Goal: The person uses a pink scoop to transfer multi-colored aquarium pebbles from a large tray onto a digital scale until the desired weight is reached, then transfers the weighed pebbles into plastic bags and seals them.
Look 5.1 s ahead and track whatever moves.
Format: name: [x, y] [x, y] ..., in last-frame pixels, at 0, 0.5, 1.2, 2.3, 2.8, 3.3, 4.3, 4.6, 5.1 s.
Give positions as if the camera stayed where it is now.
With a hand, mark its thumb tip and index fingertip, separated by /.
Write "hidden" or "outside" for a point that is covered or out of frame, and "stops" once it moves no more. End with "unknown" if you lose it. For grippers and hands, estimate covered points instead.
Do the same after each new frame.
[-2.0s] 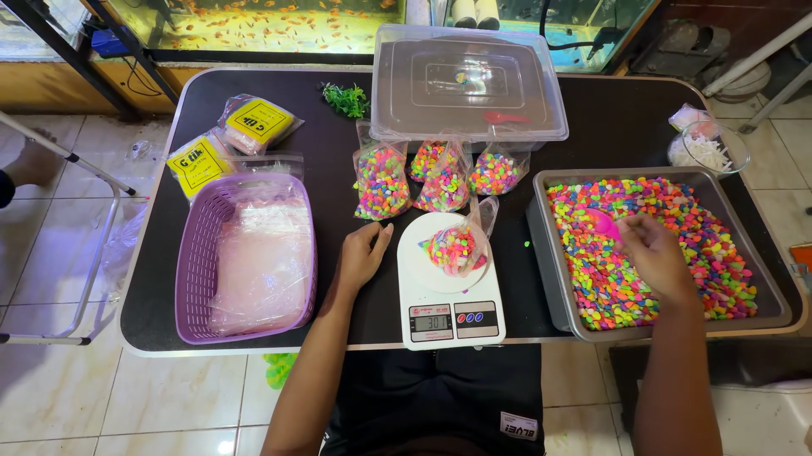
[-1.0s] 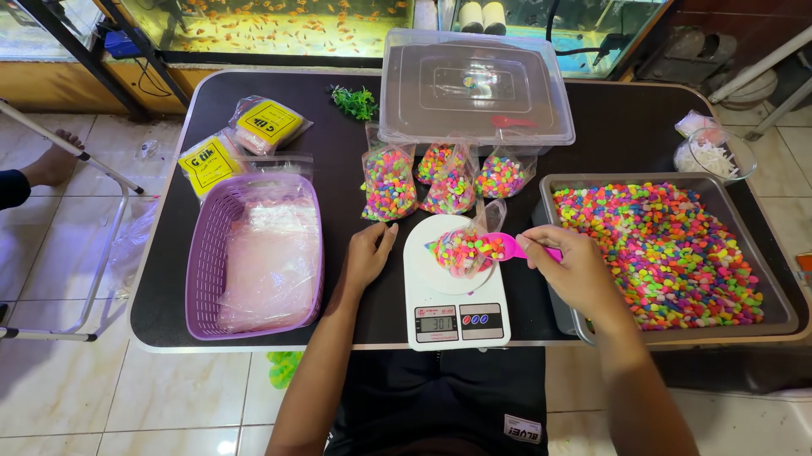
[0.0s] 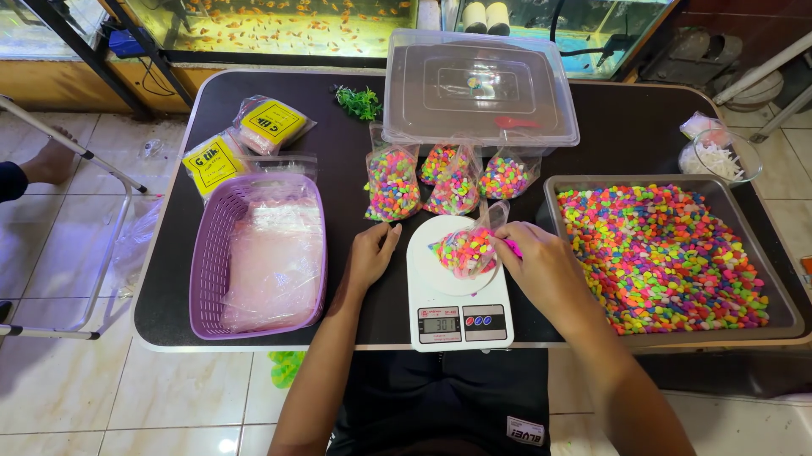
pink plastic scoop: [501, 242] [499, 244] [654, 224] [633, 253] [635, 261] [641, 254] [537, 259] [516, 254] [505, 250]
right hand: [497, 241]/[495, 238] [496, 244]/[501, 236] [659, 220]/[672, 224] [643, 259]/[642, 269] [643, 260]/[638, 264] [653, 258]/[642, 280] [559, 260]/[550, 258] [532, 253]/[523, 249] [505, 250]/[506, 247]

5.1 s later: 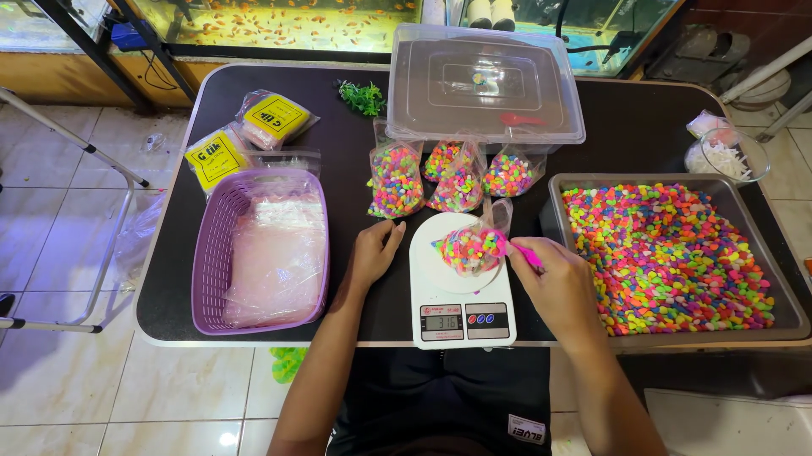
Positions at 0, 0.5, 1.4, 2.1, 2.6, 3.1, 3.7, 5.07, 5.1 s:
pink plastic scoop: [510, 248] [505, 251] [756, 295] [708, 301] [639, 262] [649, 250] [650, 247] [634, 236] [634, 236]
right hand: [510, 248]/[511, 245] [506, 260]/[501, 257] [762, 281]/[780, 295] [722, 294]/[724, 304] [640, 255]/[641, 262] [646, 237]/[647, 249] [656, 239]/[648, 250] [649, 234]/[645, 236] [649, 234]/[645, 236]

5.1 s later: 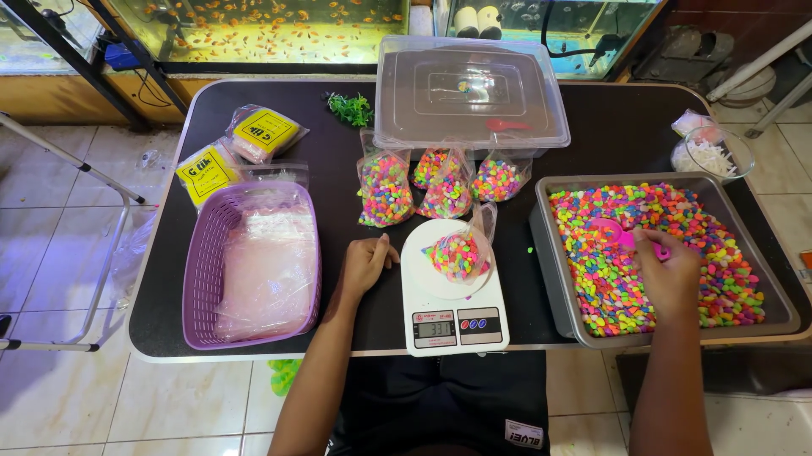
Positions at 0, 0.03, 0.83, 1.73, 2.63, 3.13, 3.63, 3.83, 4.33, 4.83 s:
pink plastic scoop: [622, 237] [622, 237] [621, 232] [498, 240] [604, 238] [658, 283] [635, 277] [634, 278] [635, 279] [625, 277]
left hand: [386, 234]/[398, 262] [386, 234]/[398, 261] [386, 232]/[384, 264] [388, 232]/[387, 265] [389, 234]/[386, 264] [388, 235]/[377, 252] stops
right hand: [636, 235]/[633, 236] [636, 234]/[633, 236] [643, 238]/[639, 257] [502, 238]/[510, 252] [624, 232]/[632, 248] [683, 270]/[681, 287] [644, 265]/[633, 288] [645, 267]/[636, 296] [644, 270]/[644, 304] [634, 270]/[636, 308]

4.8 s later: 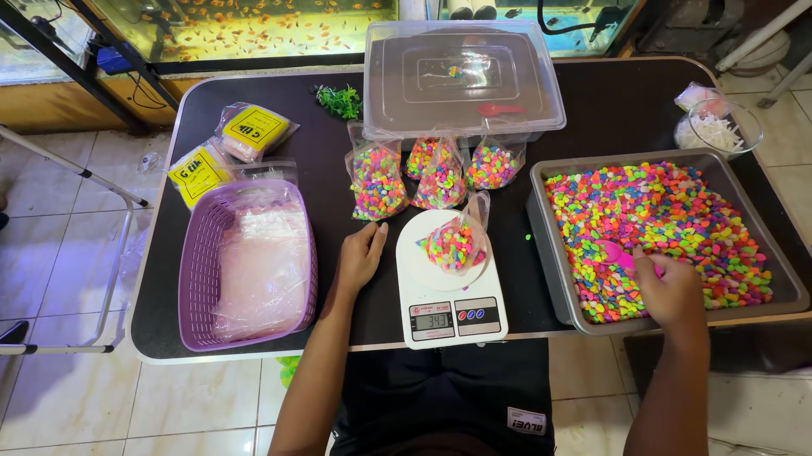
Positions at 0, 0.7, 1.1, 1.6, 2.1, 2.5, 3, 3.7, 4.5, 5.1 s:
pink plastic scoop: [625, 260] [644, 245] [649, 238] [603, 237] [500, 245] [490, 245] [472, 247] [553, 224] [640, 244] [633, 255]
right hand: [634, 252]/[637, 291] [661, 244]/[657, 283] [672, 246]/[672, 280] [624, 239]/[617, 261] [513, 249]/[509, 261] [485, 243]/[492, 256] [464, 246]/[477, 255] [561, 234]/[572, 237] [646, 238]/[649, 259] [640, 249]/[649, 288]

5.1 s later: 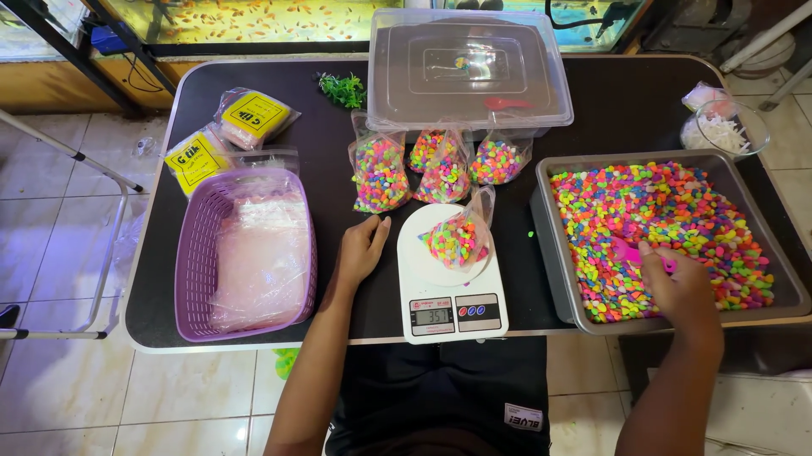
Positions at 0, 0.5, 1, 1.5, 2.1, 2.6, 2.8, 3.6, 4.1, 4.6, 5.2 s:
pink plastic scoop: [637, 255] [648, 249] [659, 239] [536, 220] [496, 218] [501, 227] [516, 223] [701, 280] [662, 267] [639, 237] [643, 247]
right hand: [644, 249]/[651, 289] [660, 244]/[655, 273] [687, 236]/[673, 256] [560, 205]/[550, 223] [502, 212]/[509, 236] [506, 227]/[514, 240] [520, 229]/[523, 235] [722, 264]/[721, 300] [674, 261]/[667, 288] [646, 221]/[638, 255] [654, 234]/[643, 267]

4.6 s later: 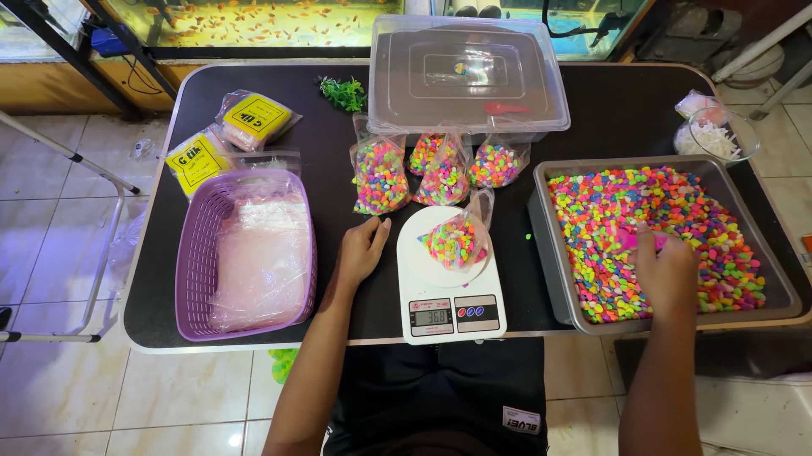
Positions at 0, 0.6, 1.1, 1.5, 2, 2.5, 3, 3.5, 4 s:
pink plastic scoop: [633, 239] [637, 250] [636, 241] [642, 233] [649, 233] [543, 230] [497, 230] [510, 231] [634, 217]
right hand: [640, 224]/[632, 257] [648, 237]/[637, 269] [647, 234]/[635, 259] [662, 229]/[650, 261] [675, 232]/[678, 267] [575, 216]/[567, 242] [503, 228]/[503, 251] [514, 232]/[520, 246] [650, 205]/[654, 230]

